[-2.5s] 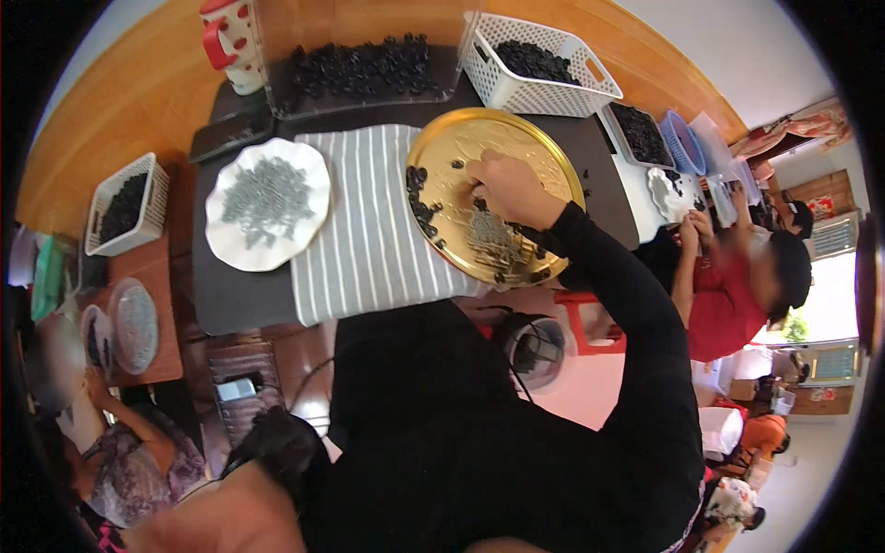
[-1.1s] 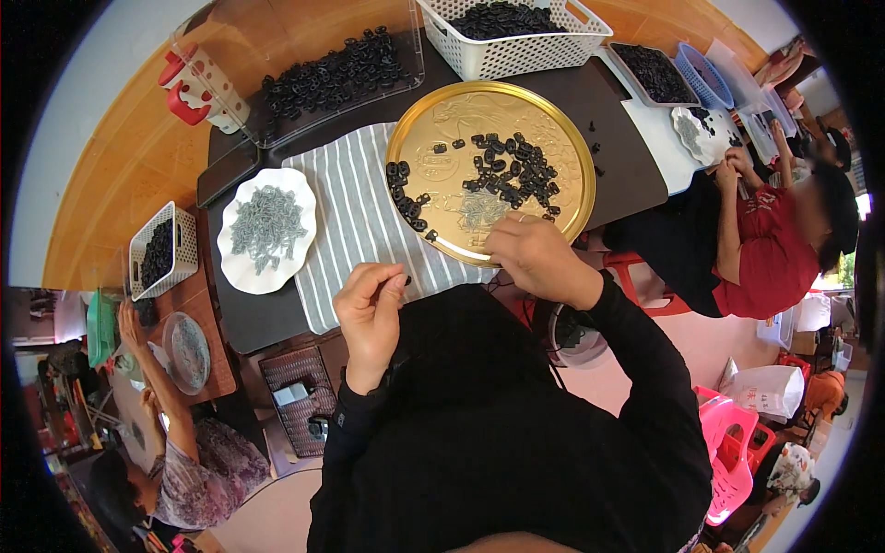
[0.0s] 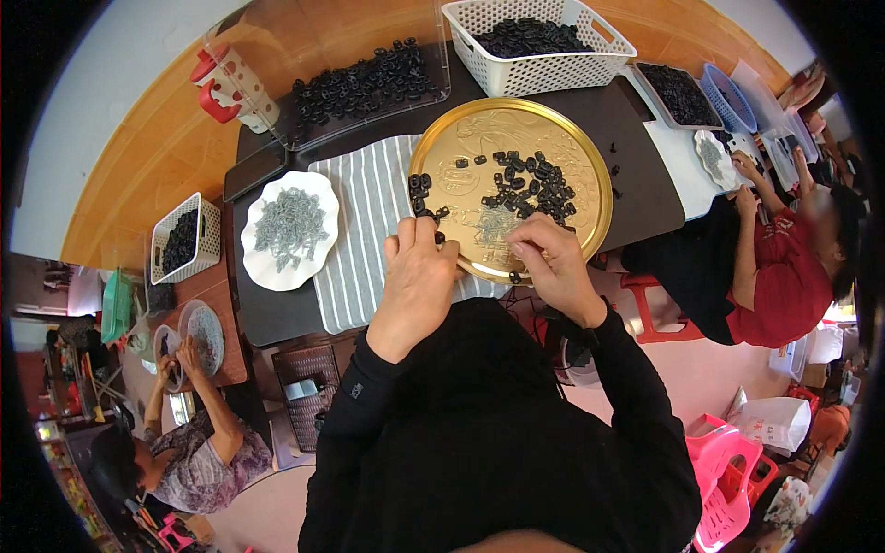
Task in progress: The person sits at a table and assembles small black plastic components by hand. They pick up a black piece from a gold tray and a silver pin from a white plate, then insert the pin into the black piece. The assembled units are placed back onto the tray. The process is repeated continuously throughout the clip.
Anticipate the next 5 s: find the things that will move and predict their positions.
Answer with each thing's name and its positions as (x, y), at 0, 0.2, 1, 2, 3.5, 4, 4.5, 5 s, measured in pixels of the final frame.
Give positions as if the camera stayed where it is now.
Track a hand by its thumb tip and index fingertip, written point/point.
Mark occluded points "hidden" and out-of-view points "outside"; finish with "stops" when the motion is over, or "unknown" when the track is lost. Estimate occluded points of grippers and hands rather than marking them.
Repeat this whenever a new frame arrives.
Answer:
small black plastic clip base: hidden hidden hidden (435, 286) (427, 286) (411, 286) (383, 290) (388, 295)
left hand: (452, 272)/(454, 249) (445, 264)/(449, 244) (443, 253)/(449, 239) (425, 287)/(426, 266) (421, 289)/(415, 274) (410, 295)/(407, 279) (376, 293)/(375, 279) (388, 303)/(385, 286)
right hand: (519, 248)/(514, 243) (517, 253)/(515, 250) (515, 255)/(514, 252) (442, 275)/(440, 277) (434, 282)/(425, 269) (419, 293)/(418, 291) (414, 275)/(410, 268) (393, 288)/(394, 286)

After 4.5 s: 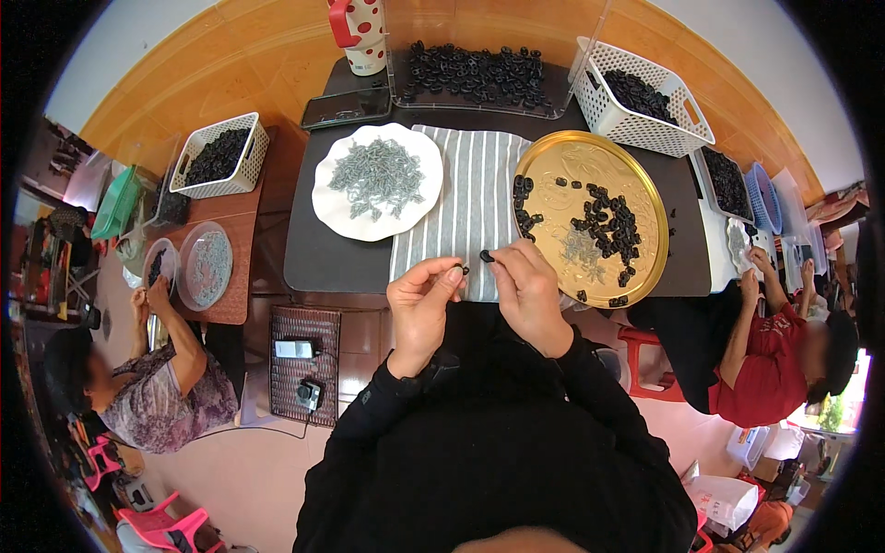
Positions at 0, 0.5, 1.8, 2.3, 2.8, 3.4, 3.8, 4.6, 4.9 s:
small black plastic clip base: (465, 271) (473, 278) (457, 275) (457, 276) (480, 290) (441, 274) (459, 282) (482, 289) (483, 289)
black oval plastic cap: (487, 256) (487, 256) hidden (484, 258) (470, 259) (469, 245) (477, 258) (485, 272) (486, 272)
left hand: (457, 272)/(459, 258) (466, 285)/(471, 268) (453, 282)/(453, 270) (451, 280)/(452, 269) (477, 298)/(479, 263) (438, 279)/(435, 253) (454, 285)/(453, 256) (477, 293)/(480, 263) (479, 292)/(481, 262)
right hand: (498, 266)/(497, 258) (482, 272)/(484, 270) (503, 265)/(489, 253) (499, 263)/(496, 251) (502, 267)/(493, 260) (481, 254)/(479, 242) (483, 259)/(479, 252) (494, 271)/(489, 266) (494, 272)/(490, 267)

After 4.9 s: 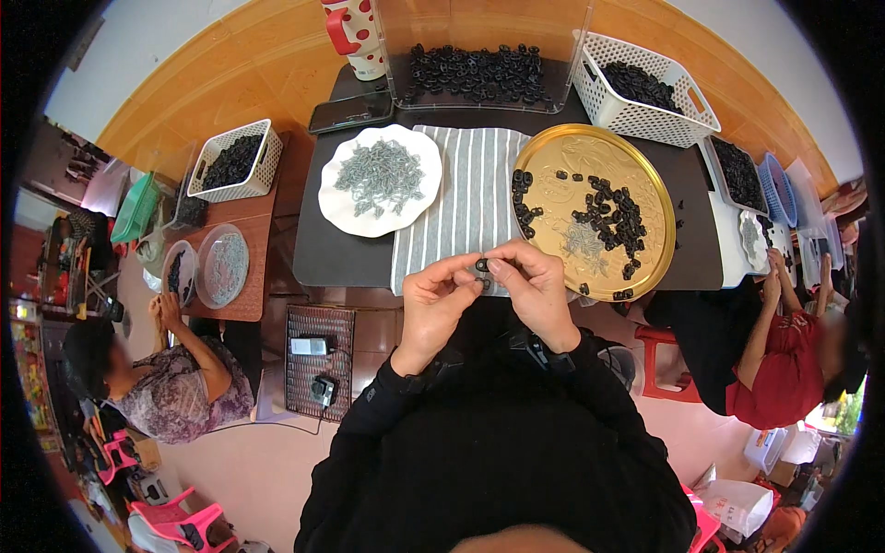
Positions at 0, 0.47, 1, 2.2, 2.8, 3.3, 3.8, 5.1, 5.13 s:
small black slotted plastic piece: hidden hidden hidden hidden hidden (585, 218) (566, 264) (555, 271) (554, 273)
left hand: (478, 285)/(479, 255) (475, 283)/(475, 257) (480, 286)/(480, 261) (475, 298)/(481, 269) outside (502, 384)/(520, 362) (542, 271)/(552, 248) (544, 275)/(553, 265) (543, 276)/(552, 265)
right hand: (493, 265)/(488, 260) (487, 276)/(485, 261) (491, 284)/(490, 260) (629, 178)/(624, 160) (614, 234)/(612, 226) (585, 224)/(584, 215) (579, 283)/(578, 271) (564, 278)/(561, 271) (564, 280)/(560, 274)

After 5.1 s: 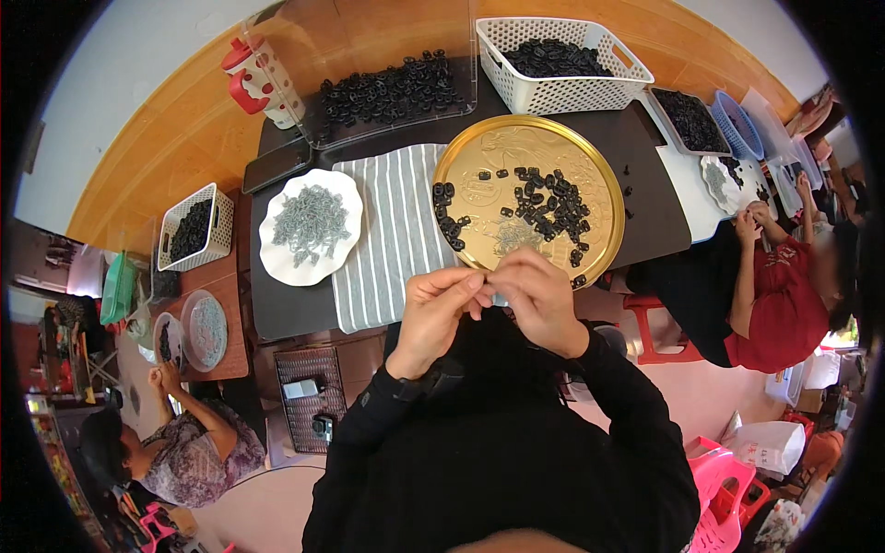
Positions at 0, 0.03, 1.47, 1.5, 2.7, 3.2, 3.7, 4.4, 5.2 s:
small black slotted plastic piece: (487, 281) (486, 283) hidden hidden (435, 267) stops
black oval plastic cap: hidden hidden (543, 246) (540, 249) (431, 285) (431, 283) (420, 280) (406, 276) (406, 276)
small black plastic clip base: hidden hidden hidden hidden hidden (479, 255) (482, 254) (465, 299) (463, 298)
left hand: (479, 285)/(487, 273) (478, 287)/(486, 274) (458, 280)/(460, 270) (464, 283)/(467, 271) (430, 290)/(431, 281) (416, 285)/(418, 272) (424, 294)/(420, 273) (461, 306)/(466, 293) (457, 302)/(460, 284)
right hand: (501, 284)/(494, 279) (501, 286)/(493, 282) (553, 248)/(549, 241) (551, 250)/(547, 244) (519, 276)/(511, 266) (498, 256)/(489, 246) (490, 262)/(488, 252) (571, 265)/(569, 261) (567, 265)/(558, 252)

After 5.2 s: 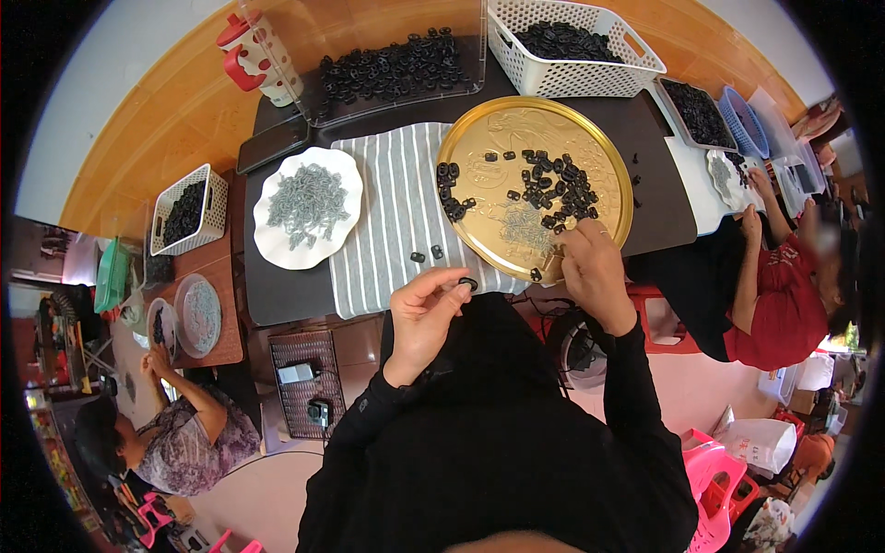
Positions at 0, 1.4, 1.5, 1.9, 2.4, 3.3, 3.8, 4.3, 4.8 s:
black oval plastic cap: (418, 257) (418, 257) (418, 257) (418, 257) (418, 257) (418, 257) (418, 257) (445, 270) (446, 272)
small black plastic clip base: (467, 283) (449, 282) (449, 281) (447, 286) (438, 296) (377, 299) (381, 297) (390, 297) (404, 296)
left hand: (461, 287)/(464, 269) (439, 286)/(447, 274) (440, 286)/(447, 275) (441, 288)/(447, 278) (433, 299)/(438, 290) (376, 304)/(373, 285) (379, 303)/(378, 283) (389, 304)/(388, 284) unknown
right hand: (574, 253)/(566, 239) (457, 271)/(455, 272) (457, 271)/(455, 273) (457, 277)/(458, 277) (444, 293)/(450, 292) (427, 280)/(418, 277) (448, 269)/(440, 256) (432, 283)/(429, 280) (430, 280)/(425, 274)

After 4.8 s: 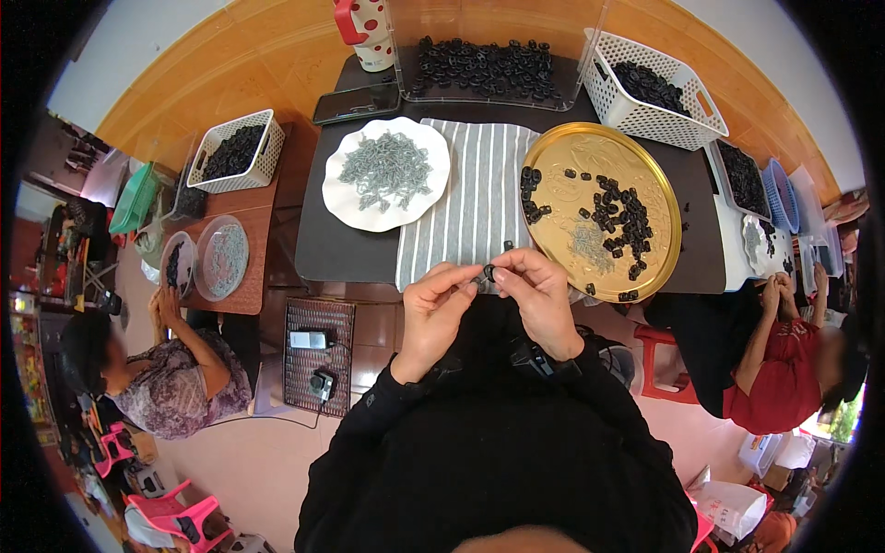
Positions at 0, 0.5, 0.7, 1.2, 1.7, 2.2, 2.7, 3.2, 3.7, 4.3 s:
black oval plastic cap: (489, 272) (490, 276) (492, 276) (493, 276) (492, 276) (503, 275) (512, 286) (516, 289) (510, 295) (519, 289)
small black plastic clip base: (468, 282) (483, 283) (483, 282) (483, 282) (484, 281) (491, 281) (495, 292) (497, 292) (494, 299) (500, 292)
right hand: (496, 272)/(492, 265) (493, 279)/(489, 270) (495, 278)/(490, 272) (493, 276)/(490, 271) (493, 276)/(490, 269) (494, 292)/(491, 264) (502, 300)/(496, 274) (502, 301)/(497, 276) (504, 298)/(497, 287) (500, 302)/(503, 280)

